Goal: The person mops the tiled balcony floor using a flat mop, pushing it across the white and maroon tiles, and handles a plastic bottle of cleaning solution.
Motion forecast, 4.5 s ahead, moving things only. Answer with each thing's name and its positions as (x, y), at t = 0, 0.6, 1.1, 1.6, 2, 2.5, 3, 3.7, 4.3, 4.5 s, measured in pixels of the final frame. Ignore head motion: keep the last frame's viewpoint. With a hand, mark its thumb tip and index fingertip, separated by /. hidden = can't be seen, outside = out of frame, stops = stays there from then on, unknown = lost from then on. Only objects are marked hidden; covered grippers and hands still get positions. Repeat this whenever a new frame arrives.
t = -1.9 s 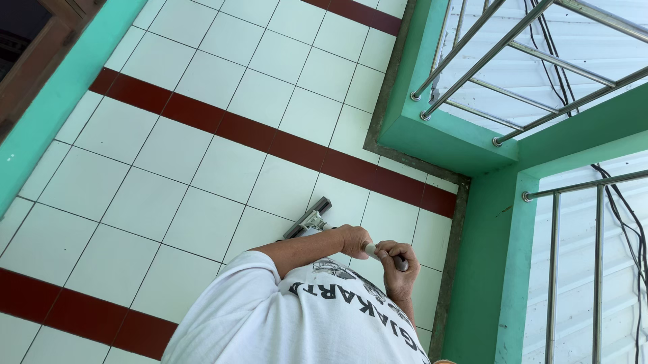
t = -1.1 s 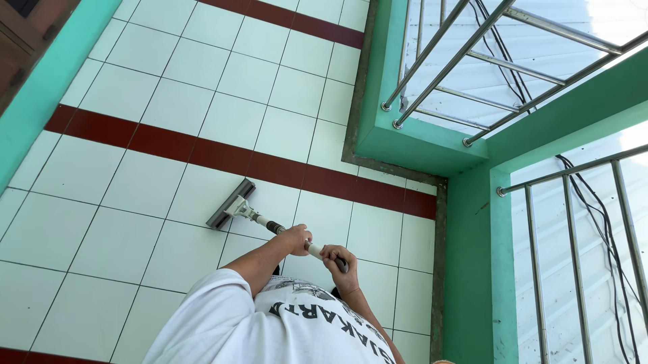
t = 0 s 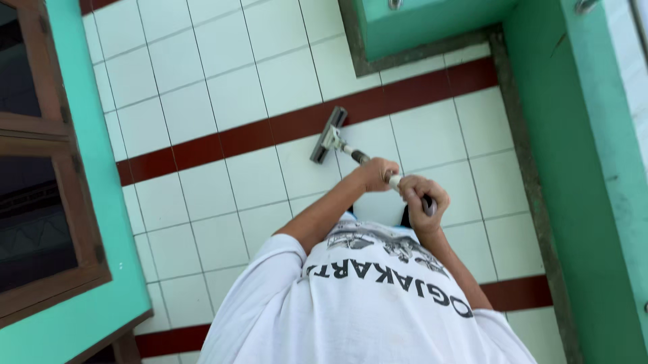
flat mop with metal handle: (359, 157) (352, 151) (415, 189) (378, 172) (344, 166) (375, 158) (413, 153) (461, 113) (449, 127) (467, 155)
left hand: (393, 185)/(395, 177) (374, 187)/(384, 177) (446, 241)/(452, 233) (412, 216)/(416, 210) (340, 163)/(345, 154) (413, 196)/(425, 189) (442, 189)/(452, 190) (453, 101)/(456, 101) (484, 157)/(485, 154) (512, 182)/(512, 180)
right hand: (410, 186)/(419, 198) (397, 207)/(406, 214) (469, 266)/(477, 279) (439, 238)/(453, 247) (356, 185)/(364, 191) (433, 220)/(440, 229) (457, 206)/(471, 212) (480, 129)/(487, 141) (549, 172)/(551, 185) (581, 191)/(582, 205)

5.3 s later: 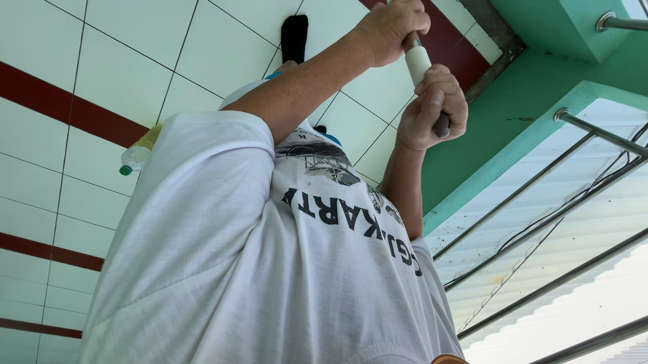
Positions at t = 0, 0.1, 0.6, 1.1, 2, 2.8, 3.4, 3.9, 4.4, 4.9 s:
flat mop with metal handle: (416, 59) (398, 24) (412, 45) (369, 48) (162, 66) (133, 19) (112, 30) (72, 20) (108, 69) (61, 70)
left hand: (413, 40)/(414, 41) (399, 7)/outside (390, 42)/(401, 19) (384, 91)/(401, 87) (146, 160)/(152, 129) (62, 129)/(62, 120) (60, 91)/(56, 70) (13, 158)/(19, 144) (72, 147)/(76, 130) (36, 227)/(44, 219)
right hand: (438, 89)/(431, 104) (413, 53)/(410, 71) (428, 65)/(420, 80) (435, 106)/(429, 119) (190, 120)/(173, 98) (180, 66)/(178, 61) (165, 27)/(165, 12) (125, 90)/(128, 80) (149, 55)/(150, 43) (119, 129)/(121, 116)

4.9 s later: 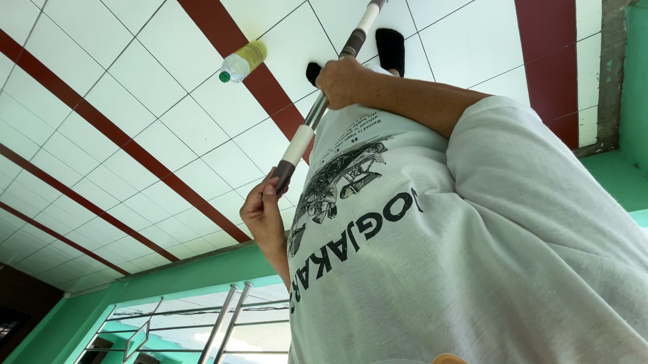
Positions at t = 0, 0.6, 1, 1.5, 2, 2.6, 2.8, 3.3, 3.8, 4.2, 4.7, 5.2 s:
flat mop with metal handle: (352, 44) (373, 43) outside (353, 82) outside outside outside (379, 52) (360, 33) (247, 129) (132, 97) (228, 106)
left hand: (271, 184)/(277, 177) (360, 98)/(356, 80) (357, 108)/(347, 93) (326, 204)/(314, 189) (384, 91)/(373, 72) (408, 93)/(395, 82) (379, 134)/(367, 125) (337, 169)/(333, 142) (298, 152)/(298, 124) (250, 173)/(247, 146) (243, 189)/(241, 167) (246, 169)/(246, 149)
right hand: (333, 105)/(337, 93) (388, 36)/(385, 19) (380, 34)/(377, 24) (344, 140)/(344, 133) (417, 27)/(418, 16) (434, 30)/(436, 17) (400, 63)/(399, 55) (366, 98)/(364, 92) (364, 11)/outside (257, 16)/(263, 12) (158, 74)/(171, 83) (286, 138)/(294, 143)

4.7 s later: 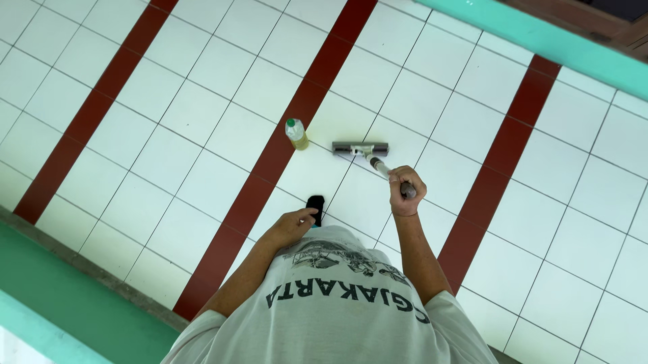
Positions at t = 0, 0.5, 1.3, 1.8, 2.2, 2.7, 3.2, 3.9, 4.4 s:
flat mop with metal handle: (376, 163) (393, 204) (367, 218) (338, 186) (321, 171) (331, 165) (326, 171) (317, 165) (306, 167)
left hand: (312, 220)/(316, 211) (322, 216)/(326, 208) (357, 246)/(374, 224) (346, 184)/(343, 182) (357, 194)/(351, 192) (348, 173)/(340, 173) (341, 172)/(337, 168) (334, 169)/(330, 167) (348, 187)/(346, 184)
right hand: (394, 174)/(398, 182) (401, 238)/(403, 243) (382, 258)/(393, 266) (327, 201)/(329, 203) (335, 194)/(337, 198) (321, 171)/(322, 175) (310, 181)/(313, 184) (299, 176)/(302, 178) (325, 187)/(328, 187)

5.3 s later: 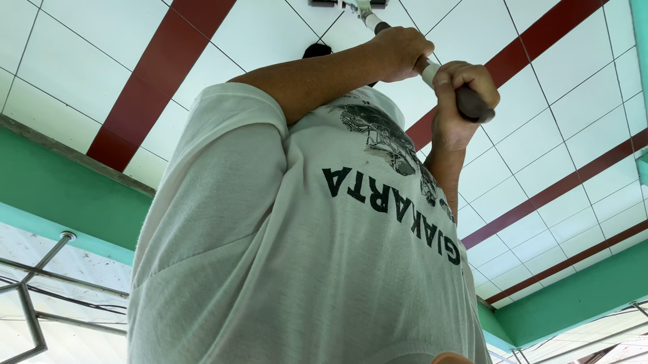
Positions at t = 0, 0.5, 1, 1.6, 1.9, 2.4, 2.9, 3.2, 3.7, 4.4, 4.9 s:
flat mop with metal handle: (383, 29) (415, 23) (388, 39) (390, 14) outside outside (247, 6) outside outside outside (389, 18)
left hand: (420, 73)/(415, 61) (416, 35)/(411, 25) (419, 80)/(421, 67) (399, 24)/(403, 3) (282, 34)/outside (202, 53)/(200, 29) (183, 139)/(175, 124) (176, 112)/(168, 95) outside (239, 25)/outside (294, 18)/outside
right hand: (440, 80)/(453, 89) (410, 38)/(416, 52) (437, 90)/(448, 99) (362, 32)/(380, 38) (244, 72)/(249, 32) outside (223, 33)/(229, 44) (230, 10)/(233, 20) outside outside (353, 8)/(356, 16)

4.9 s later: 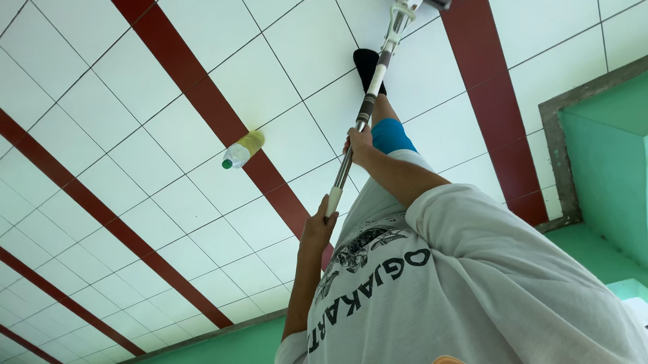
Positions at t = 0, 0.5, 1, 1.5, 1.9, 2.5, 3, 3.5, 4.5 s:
flat mop with metal handle: (366, 109) (446, 24) (448, 53) (454, 55) (382, 96) (469, 108) (490, 119) (440, 113) (452, 56)
left hand: (338, 213)/(326, 195) (388, 115)/(380, 96) (427, 74)/(425, 53) (391, 124)/(387, 101) (310, 167)/(308, 143) (384, 164)/(387, 141) (415, 158)/(418, 136) (356, 168)/(358, 143) (446, 138)/(438, 132)
right hand: (348, 132)/(355, 128) (425, 44)/(428, 44) (474, 30)/(464, 40) (434, 63)/(435, 71) (357, 103)/(360, 110) (435, 114)/(438, 117) (473, 116)/(471, 121) (411, 114)/(411, 121) (449, 150)/(455, 131)

